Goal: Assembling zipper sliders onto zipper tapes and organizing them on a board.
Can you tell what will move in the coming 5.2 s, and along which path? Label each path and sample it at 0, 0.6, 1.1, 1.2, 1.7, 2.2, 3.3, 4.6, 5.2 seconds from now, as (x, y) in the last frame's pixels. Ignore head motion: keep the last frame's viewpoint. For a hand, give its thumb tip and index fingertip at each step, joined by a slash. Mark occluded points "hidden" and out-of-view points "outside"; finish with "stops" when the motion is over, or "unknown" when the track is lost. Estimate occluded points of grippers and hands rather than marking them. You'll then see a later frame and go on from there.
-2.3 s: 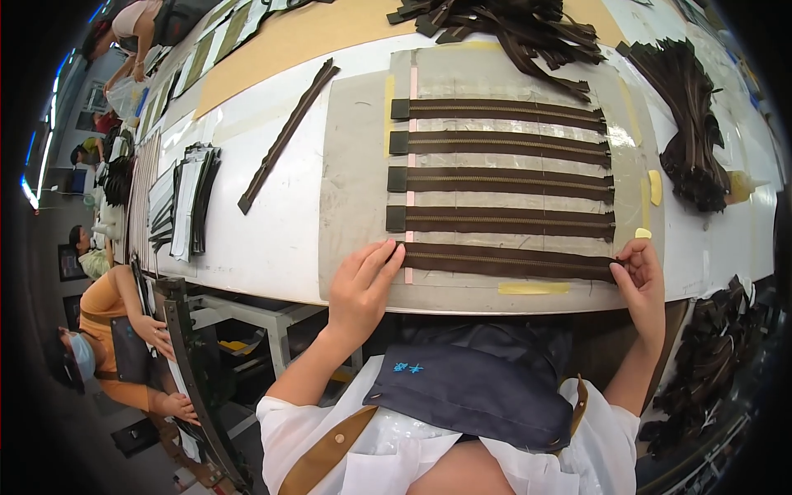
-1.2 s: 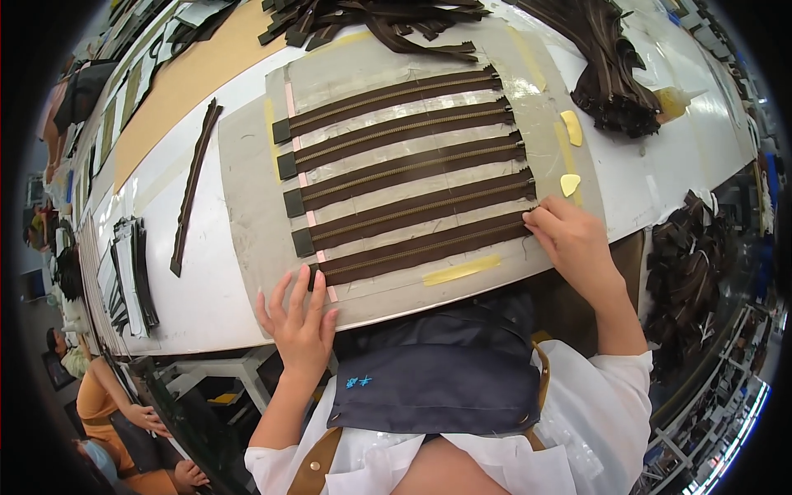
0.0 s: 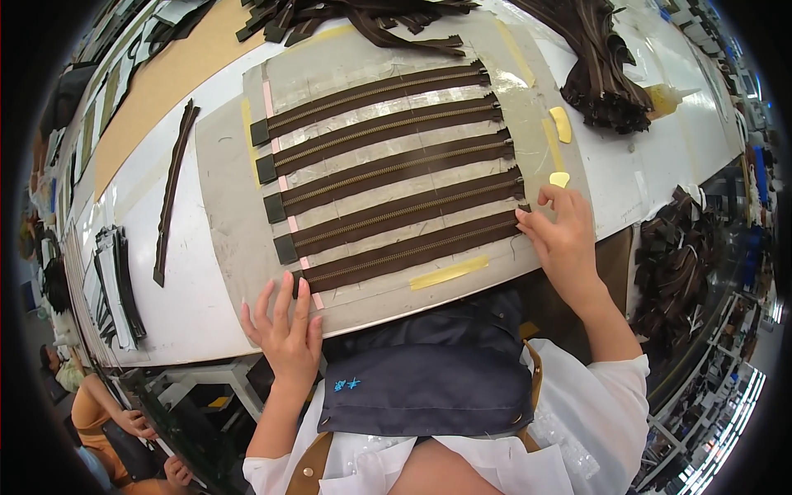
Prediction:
brown zipper with dark end tab: (401, 212) (401, 212) (401, 212) (401, 212) (401, 212) (401, 212) (394, 230) (401, 214) (402, 212)
left hand: (311, 315)/(303, 283) (316, 314)/(305, 282) (339, 321)/(309, 282) (339, 321)/(308, 282) (341, 322)/(311, 281) (334, 320)/(310, 282) (272, 262)/(267, 249) (294, 259)/(286, 235) (284, 269)/(298, 241)
right hand: (529, 226)/(530, 219) (525, 236)/(527, 211) (445, 331)/(418, 257) (456, 325)/(432, 252) (365, 345)/(329, 273) (478, 253)/(473, 203) (535, 213)/(524, 193) (530, 192)/(528, 174) (527, 189)/(522, 180)

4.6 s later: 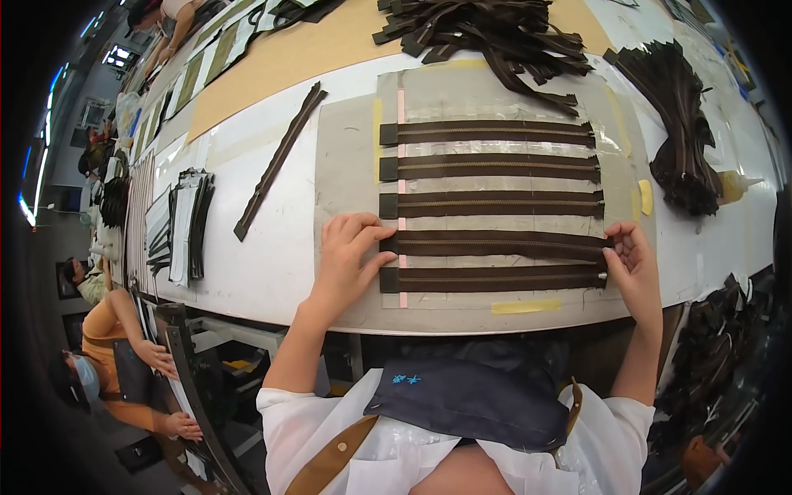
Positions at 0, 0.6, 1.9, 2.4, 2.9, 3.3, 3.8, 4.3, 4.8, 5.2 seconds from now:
left hand: (388, 256)/(389, 232) (375, 262)/(399, 241) (364, 267)/(396, 244) stops
right hand: (607, 251)/(609, 235) (606, 248)/(604, 239) (600, 241)/(605, 240) (598, 241)/(606, 243) (599, 244)/(606, 229) (598, 245)/(604, 231) (598, 244)/(604, 227) (573, 260)/(585, 231) (440, 323)/(433, 254) (526, 306)/(533, 237)

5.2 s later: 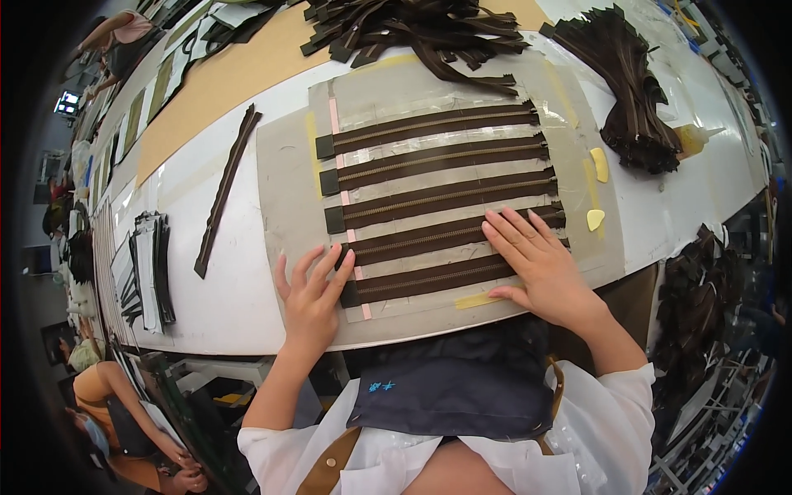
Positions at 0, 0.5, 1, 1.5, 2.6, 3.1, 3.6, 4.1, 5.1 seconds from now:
brown zipper with split end: (224, 188) (224, 188) (224, 188) (224, 188) (224, 188) (224, 188) (217, 208) (233, 188) (334, 187)
left hand: (325, 285)/(351, 255) (325, 286)/(346, 253) (328, 285)/(347, 252) (329, 284)/(357, 257) (308, 225)/(315, 204) (321, 219)/(324, 203) (254, 145)/(247, 140) (280, 110)/(276, 110) (420, 191)/(407, 188)
right hand: (492, 296)/(487, 226) (479, 294)/(479, 214) (440, 309)/(423, 234) (478, 305)/(466, 227) (560, 176)/(567, 170) (548, 182)/(556, 172) (546, 177)/(549, 166) (550, 174)/(556, 162) (449, 191)/(460, 196)

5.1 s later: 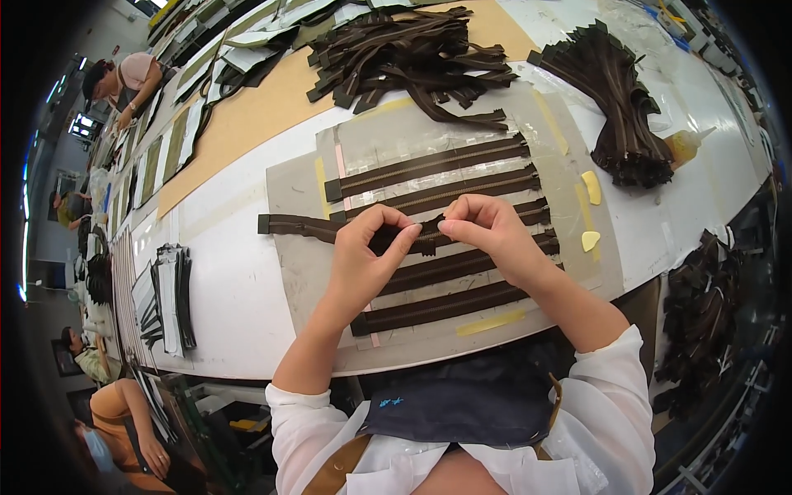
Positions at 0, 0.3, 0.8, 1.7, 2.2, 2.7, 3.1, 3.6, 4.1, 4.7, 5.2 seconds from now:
right hand: (443, 230)/(453, 234) (444, 230)/(454, 234) (440, 239)/(447, 238) (439, 238)/(436, 234) stops

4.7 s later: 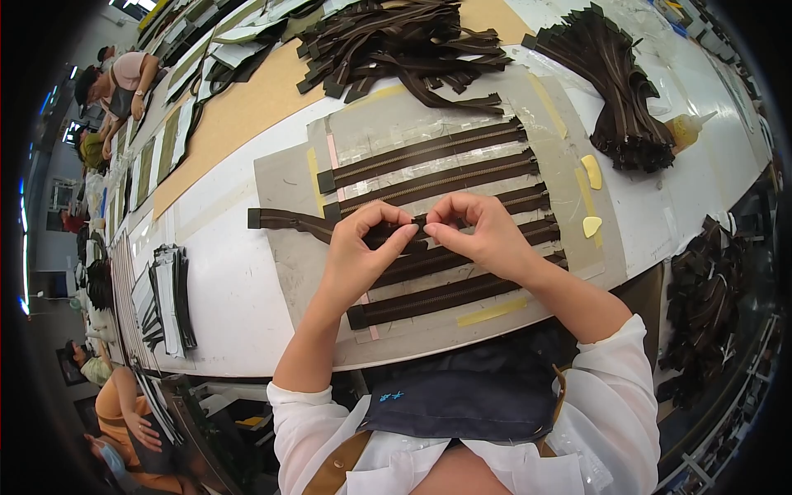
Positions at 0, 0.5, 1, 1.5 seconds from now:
brown zipper with split end: (328, 230) (327, 230) (295, 225) (157, 289)
left hand: (410, 230)/(404, 228) (407, 230)/(400, 229) (351, 196)/(351, 193) (95, 325)/(96, 313)
right hand: (430, 231)/(432, 230) (431, 226)/(427, 226) (437, 216)/(427, 211) (450, 210)/(437, 207)

